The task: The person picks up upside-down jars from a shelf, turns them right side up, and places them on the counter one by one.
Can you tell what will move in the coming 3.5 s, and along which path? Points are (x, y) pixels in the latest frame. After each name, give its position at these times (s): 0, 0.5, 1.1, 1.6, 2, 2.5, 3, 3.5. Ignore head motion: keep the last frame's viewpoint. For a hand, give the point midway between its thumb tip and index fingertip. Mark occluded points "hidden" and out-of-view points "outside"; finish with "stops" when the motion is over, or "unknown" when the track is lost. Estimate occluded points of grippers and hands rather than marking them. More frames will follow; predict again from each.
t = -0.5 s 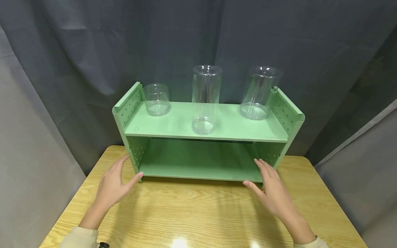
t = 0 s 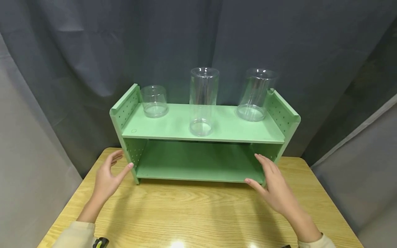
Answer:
left hand: (135, 156) (131, 153) (132, 147) stops
right hand: (254, 166) (255, 163) (257, 154) (258, 142) (261, 129) (262, 108) (271, 87) (279, 71)

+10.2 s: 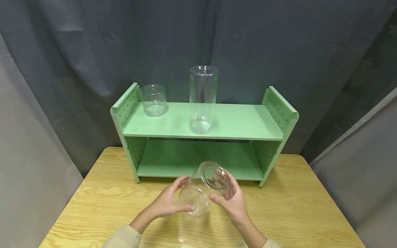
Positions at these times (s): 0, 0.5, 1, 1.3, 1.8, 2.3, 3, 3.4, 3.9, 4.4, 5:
wide clear plastic jar: (205, 188) (201, 189) (191, 188) (189, 192) (193, 202) (193, 207) (196, 211) (203, 208) (217, 202) (227, 200) (232, 199)
left hand: (198, 189) (198, 194) (186, 190) (184, 191) (189, 198) (194, 203) (200, 207) (193, 196) (166, 177) (143, 163) (132, 150)
right hand: (221, 180) (219, 180) (221, 186) (216, 190) (205, 201) (204, 206) (209, 208) (216, 209) (229, 206) (237, 204) (241, 203)

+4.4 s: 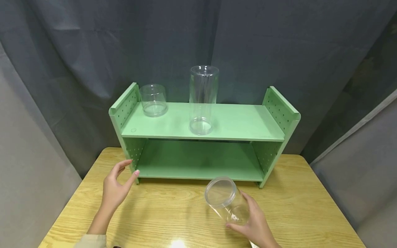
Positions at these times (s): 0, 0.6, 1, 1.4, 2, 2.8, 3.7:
wide clear plastic jar: (227, 201) (232, 200) (237, 200) (244, 201) (249, 204) stops
left hand: (143, 164) (131, 151) (133, 148) stops
right hand: (238, 205) (242, 204) (245, 204) (249, 204) (253, 208) (269, 187) (254, 145)

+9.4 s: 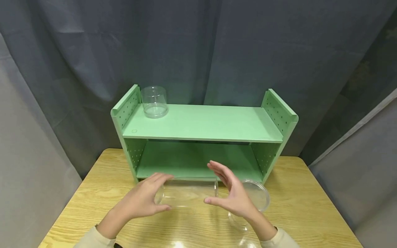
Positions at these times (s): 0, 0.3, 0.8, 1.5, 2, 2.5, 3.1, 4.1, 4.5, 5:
tall narrow clear plastic jar: (186, 194) (181, 199) (183, 203) (194, 198) (197, 202) (196, 202) (197, 200) stops
left hand: (180, 191) (180, 195) (184, 197) (172, 185) (141, 158) (129, 147) (131, 147) stops
right hand: (212, 179) (197, 195) (194, 200) (203, 199) (206, 204) (204, 204) (204, 203) (211, 191) (208, 168) (189, 128)

